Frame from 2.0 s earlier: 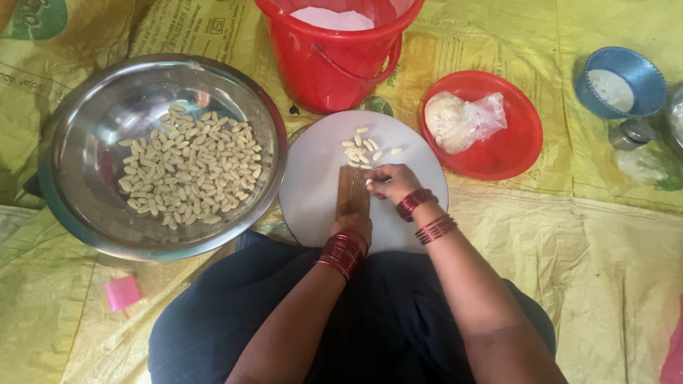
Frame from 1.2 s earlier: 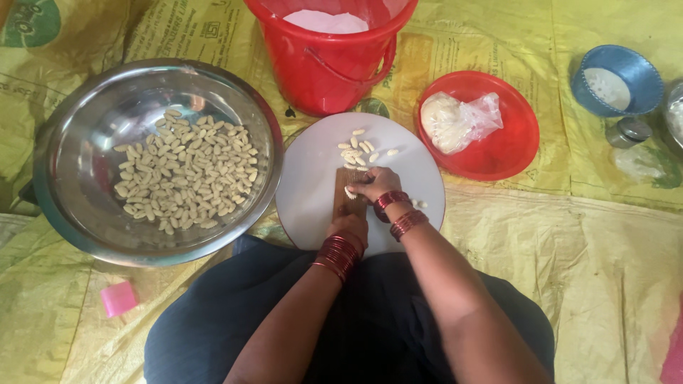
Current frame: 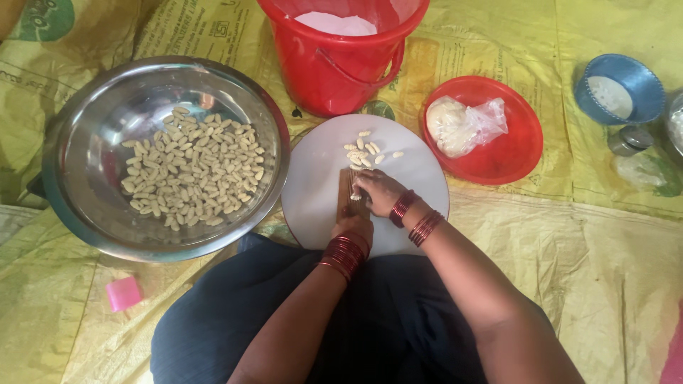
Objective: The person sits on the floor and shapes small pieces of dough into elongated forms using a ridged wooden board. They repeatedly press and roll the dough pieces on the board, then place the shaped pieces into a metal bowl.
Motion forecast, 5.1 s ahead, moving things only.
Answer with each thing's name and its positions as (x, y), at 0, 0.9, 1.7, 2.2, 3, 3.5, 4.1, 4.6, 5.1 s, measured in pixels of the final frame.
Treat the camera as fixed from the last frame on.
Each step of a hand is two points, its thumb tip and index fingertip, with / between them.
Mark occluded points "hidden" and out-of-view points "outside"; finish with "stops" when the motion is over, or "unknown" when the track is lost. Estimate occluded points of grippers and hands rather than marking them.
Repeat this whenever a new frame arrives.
small dough piece: (355, 195) (360, 188) (353, 204) (360, 193) (354, 191) (351, 189) (359, 198) (357, 191) (359, 177)
right hand: (369, 199)/(356, 193) (365, 188)/(361, 182) (359, 202)/(356, 205) (359, 192)/(359, 189) (356, 196)/(349, 193) (356, 191)/(353, 186) (363, 201)/(360, 195) (357, 189)/(371, 184) (356, 183)/(362, 174)

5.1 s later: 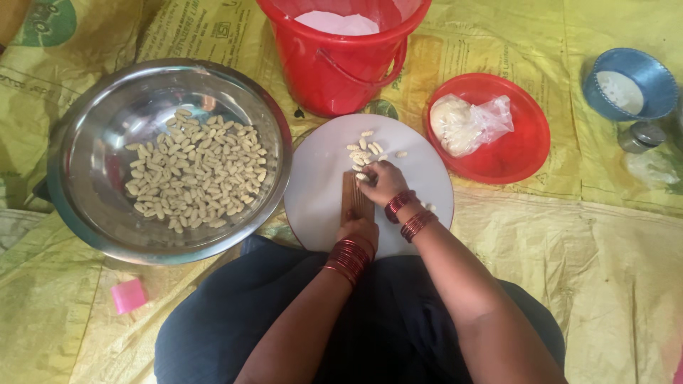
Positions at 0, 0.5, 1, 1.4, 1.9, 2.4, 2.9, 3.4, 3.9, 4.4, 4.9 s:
small dough piece: hidden (393, 178) (388, 178) (373, 184) (357, 199) (356, 191) (360, 175) hidden hidden hidden hidden
small dough piece: hidden hidden hidden hidden hidden hidden hidden hidden (391, 183) (384, 186) (368, 192)
right hand: (359, 183)/(365, 173) (404, 154)/(402, 154) (394, 179)/(385, 177) (373, 184)/(371, 179) (358, 202)/(362, 196) (354, 187)/(371, 183) (360, 183)/(371, 172) (386, 160)/(388, 160) (389, 188)/(387, 180) (385, 179)/(385, 181) (370, 194)/(369, 187)

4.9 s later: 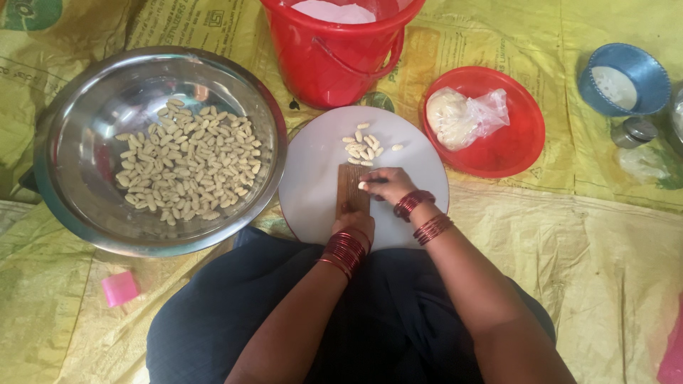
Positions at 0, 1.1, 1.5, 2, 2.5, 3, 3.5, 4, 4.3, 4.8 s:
small dough piece: (362, 186) (356, 172) hidden hidden hidden hidden hidden hidden hidden hidden
small dough piece: hidden hidden (386, 167) (356, 193) (353, 187) (354, 173) (382, 163) stops
small dough piece: hidden hidden hidden hidden hidden hidden hidden (368, 184) (354, 197) (352, 184)
right hand: (365, 188)/(363, 181) (350, 177)/(360, 168) (385, 158)/(380, 153) (358, 197)/(362, 190) (352, 184)/(367, 181) (351, 177)/(361, 169) (402, 183)/(408, 179) (370, 186)/(369, 183) (354, 201)/(360, 193) (354, 174)/(364, 174)

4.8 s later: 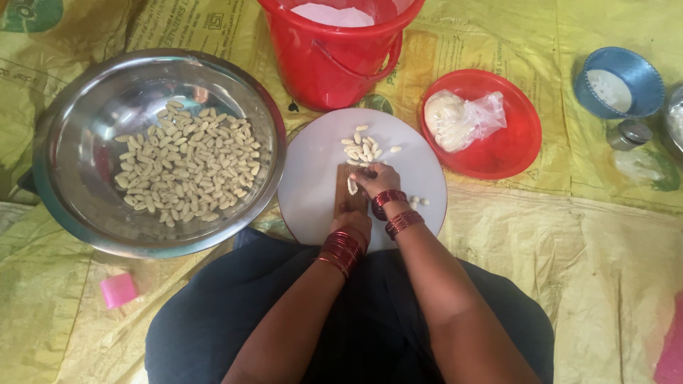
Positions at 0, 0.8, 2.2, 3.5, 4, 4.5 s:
right hand: (352, 176)/(363, 176) (363, 187)/(354, 190) (363, 192)/(358, 192) (356, 188)/(345, 183) (352, 185)/(356, 183) (361, 180)/(358, 173)

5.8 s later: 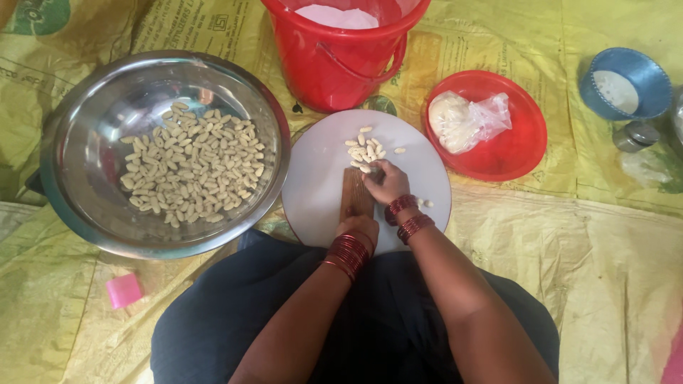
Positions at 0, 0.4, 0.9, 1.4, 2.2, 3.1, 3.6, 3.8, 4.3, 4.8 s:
small dough piece: (365, 169) (394, 145) (386, 134) stops
small dough piece: hidden hidden hidden (395, 185) (356, 201) (359, 177) hidden hidden hidden hidden
small dough piece: hidden hidden hidden (389, 194) hidden hidden (383, 196) (376, 198) (356, 203) (363, 180)
right hand: (365, 177)/(373, 166) (394, 145)/(395, 147) (407, 196)/(409, 193) (394, 184)/(398, 182) (356, 204)/(362, 197) (358, 180)/(361, 173) (380, 199)/(388, 189) (379, 180)/(384, 180) (358, 203)/(371, 194) (374, 166)/(378, 170)

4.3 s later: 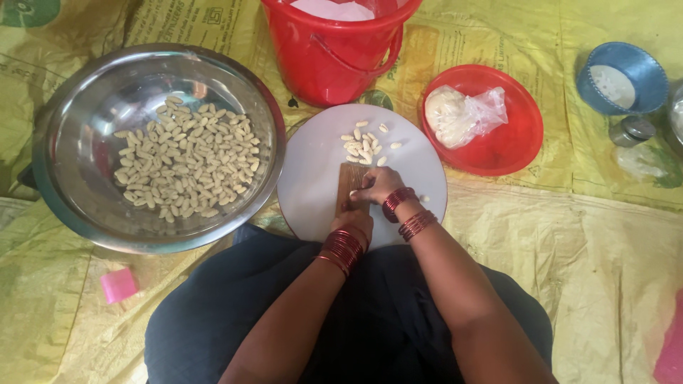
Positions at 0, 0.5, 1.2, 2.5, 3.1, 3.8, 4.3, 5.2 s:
small dough piece: (351, 197) (358, 174) hidden hidden hidden hidden hidden hidden
right hand: (353, 198)/(367, 188) (369, 160)/(373, 164) (405, 190)/(408, 184) (367, 164)/(372, 166) (395, 153)/(402, 152) (354, 197)/(361, 189) (353, 178)/(368, 176) (382, 158)/(385, 159)

